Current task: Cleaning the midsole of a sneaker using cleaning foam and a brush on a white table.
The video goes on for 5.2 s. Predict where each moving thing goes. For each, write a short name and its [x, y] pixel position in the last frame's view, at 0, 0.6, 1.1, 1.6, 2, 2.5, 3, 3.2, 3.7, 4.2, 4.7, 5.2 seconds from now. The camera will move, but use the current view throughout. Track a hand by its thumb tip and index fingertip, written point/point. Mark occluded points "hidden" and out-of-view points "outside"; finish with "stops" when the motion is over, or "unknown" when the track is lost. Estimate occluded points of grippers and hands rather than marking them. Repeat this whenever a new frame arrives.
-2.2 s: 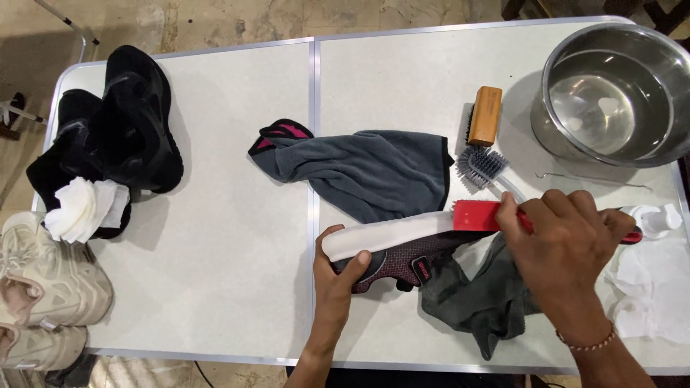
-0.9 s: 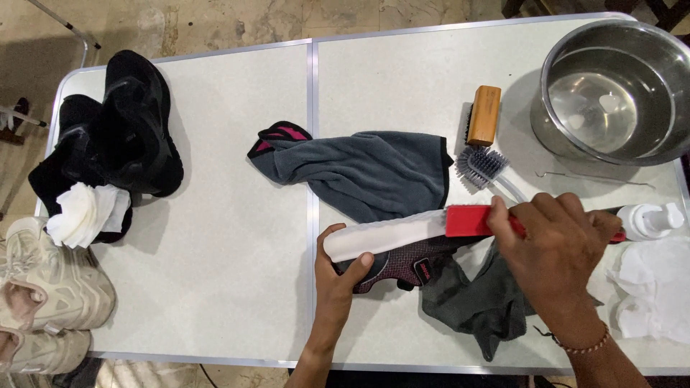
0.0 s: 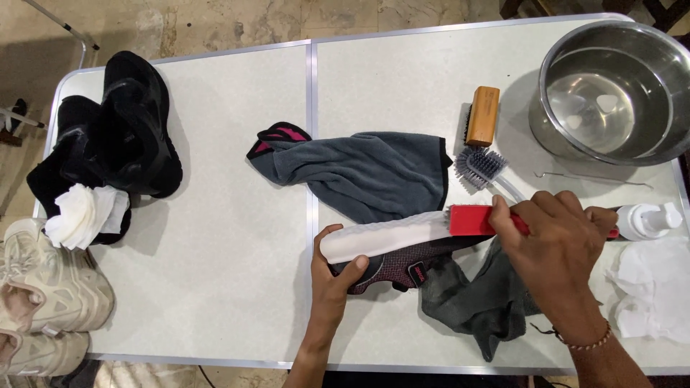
black and pink sneaker with white sole: [400, 250] [402, 250] [402, 250] [403, 251] [402, 251] [403, 251] [400, 252] [399, 252] [393, 250] [393, 250] [398, 253] [372, 255]
red brush with black grip: [511, 223] [527, 220] [522, 224] [513, 226] [508, 225] [504, 230] [515, 223] [499, 226] [512, 222] [520, 224] [508, 233] [528, 249]
left hand: [363, 259]/[345, 229] [365, 259]/[344, 228] [368, 260]/[345, 228] [368, 260]/[346, 227] [369, 260]/[347, 228] [372, 263]/[344, 227] [366, 261]/[342, 230] [364, 258]/[343, 229] [355, 257]/[337, 229] [351, 261]/[334, 226] [358, 263]/[339, 226] [316, 266]/[307, 230]
right hand: [507, 195]/[520, 234] [523, 194]/[536, 237] [515, 197]/[525, 232] [508, 197]/[519, 237] [499, 195]/[512, 233] [500, 208]/[511, 238] [512, 189]/[523, 232] [495, 197]/[508, 241] [504, 196]/[517, 229] [513, 204]/[523, 239] [499, 208]/[513, 246] [512, 232]/[535, 255]

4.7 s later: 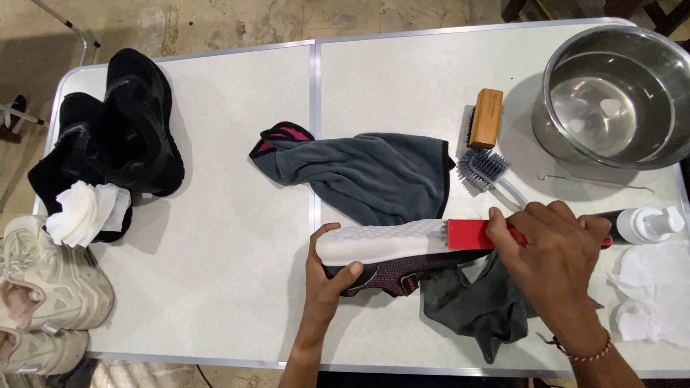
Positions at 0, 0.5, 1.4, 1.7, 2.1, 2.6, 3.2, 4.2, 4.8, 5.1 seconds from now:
black and pink sneaker with white sole: [400, 254] [373, 256] [365, 252] [370, 251] [376, 249] [381, 256] [395, 265] stops
red brush with black grip: [510, 235] [529, 251] [459, 184] [466, 190] stops
small gray-green cloth: [488, 301] [488, 301] [488, 301] [488, 301] [499, 288] [555, 302] [415, 254] [435, 242] [431, 248] [440, 243]
left hand: [360, 264]/[341, 227] [318, 267]/[309, 231] [294, 263]/[300, 232] [300, 260]/[304, 230] [308, 258]/[311, 228] [320, 260]/[317, 229] [351, 261]/[344, 229] [349, 260]/[344, 228] stops
right hand: [501, 210]/[515, 249] [514, 234]/[536, 258] [453, 212]/[461, 174] [477, 294]/[485, 258] [480, 323]/[471, 294] [540, 328]/[522, 311] [409, 279]/[423, 232] [450, 249]/[461, 260] [422, 261]/[438, 250] [433, 249]/[435, 245]

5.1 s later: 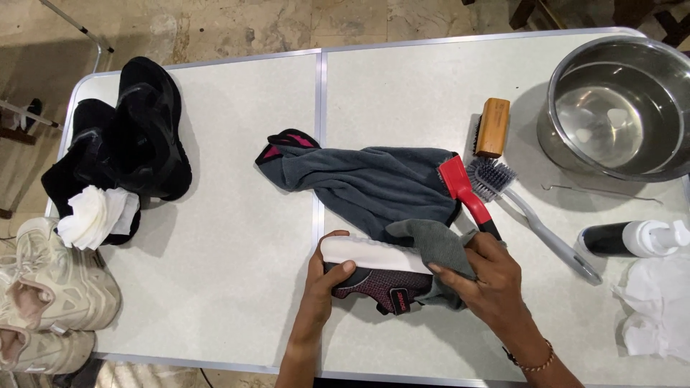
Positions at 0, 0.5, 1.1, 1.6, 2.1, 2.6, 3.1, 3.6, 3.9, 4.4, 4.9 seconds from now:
small gray-green cloth: [442, 255] [437, 257] [444, 265] [452, 266] [470, 265] [481, 263] [455, 259] [449, 260] [468, 263] [488, 264] [486, 263]
right hand: [436, 259]/[438, 255] [451, 298]/[447, 242] [414, 272]/[417, 254] [430, 271]/[435, 256] [456, 278]/[463, 259] [480, 274]/[485, 257] [412, 258]/[421, 248] [416, 268]/[423, 254] [440, 271]/[449, 256] [495, 286]/[495, 261] [470, 270]/[477, 252]

